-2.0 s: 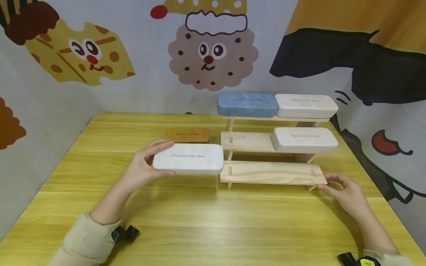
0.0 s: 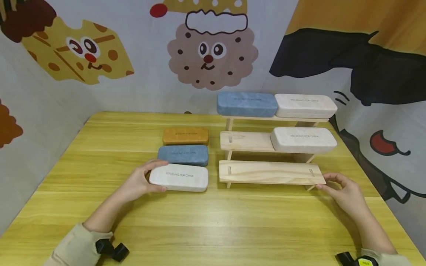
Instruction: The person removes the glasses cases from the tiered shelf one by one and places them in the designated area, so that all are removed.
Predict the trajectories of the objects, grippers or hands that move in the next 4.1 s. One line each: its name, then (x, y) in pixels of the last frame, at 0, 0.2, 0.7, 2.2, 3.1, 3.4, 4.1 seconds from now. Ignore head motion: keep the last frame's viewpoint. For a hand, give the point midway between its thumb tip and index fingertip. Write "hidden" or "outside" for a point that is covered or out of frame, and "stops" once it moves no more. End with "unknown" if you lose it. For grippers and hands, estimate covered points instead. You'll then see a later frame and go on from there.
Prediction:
left hand: (169, 176) (169, 178) (167, 181) (176, 165) (215, 154) (229, 151) (258, 145)

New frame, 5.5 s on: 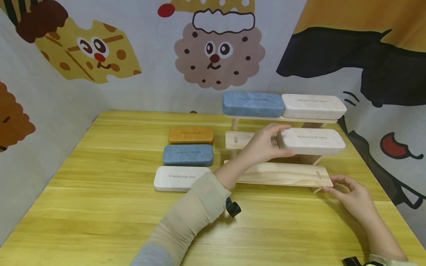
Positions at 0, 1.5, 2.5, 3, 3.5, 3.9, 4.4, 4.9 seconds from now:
white glasses case: (311, 141) (313, 141) (313, 144) (311, 144) (300, 146) (284, 148) (263, 147) (237, 143)
left hand: (296, 140) (305, 140) (302, 143) (297, 142) (284, 144) (267, 146) (246, 146) (220, 144)

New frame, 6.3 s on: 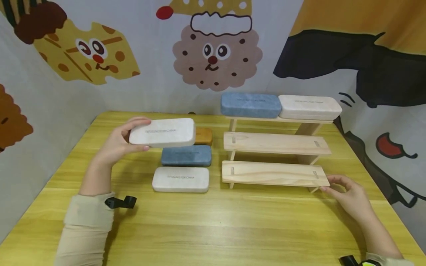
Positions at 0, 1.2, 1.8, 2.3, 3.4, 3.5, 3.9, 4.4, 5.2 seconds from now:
white glasses case: (162, 132) (134, 131) (134, 134) (136, 138) (139, 138) stops
left hand: (151, 135) (124, 133) (126, 133) (128, 136) (131, 136) (131, 136) (131, 135) (131, 123) (152, 114)

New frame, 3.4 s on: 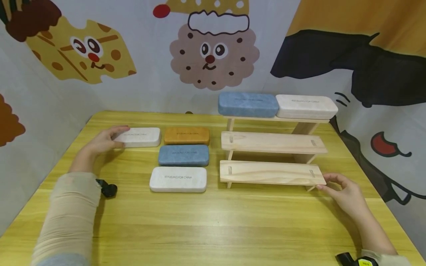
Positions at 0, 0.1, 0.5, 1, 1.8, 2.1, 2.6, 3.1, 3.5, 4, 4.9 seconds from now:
left hand: (128, 136) (128, 136) (127, 135) (128, 122) (148, 113) (162, 113) (185, 112) (212, 105) (229, 102) (236, 98) (244, 99)

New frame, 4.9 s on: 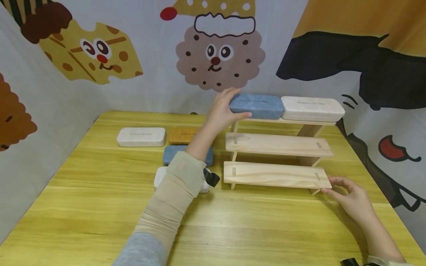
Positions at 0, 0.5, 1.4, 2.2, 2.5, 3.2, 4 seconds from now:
blue glasses case: (255, 106) (255, 106) (251, 106) (238, 104) (230, 106) (201, 113) (170, 126)
left hand: (248, 101) (248, 104) (242, 103) (229, 103) (220, 106) (191, 114) (160, 128)

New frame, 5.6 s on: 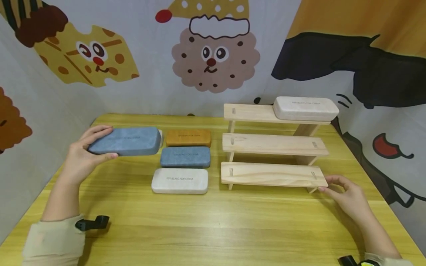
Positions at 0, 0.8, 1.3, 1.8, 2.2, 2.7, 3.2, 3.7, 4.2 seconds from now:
blue glasses case: (125, 141) (125, 148) (125, 151) (128, 154) (129, 157) stops
left hand: (115, 141) (117, 147) (118, 150) (121, 153) (123, 155) (123, 157) (123, 159) (123, 158) (120, 150)

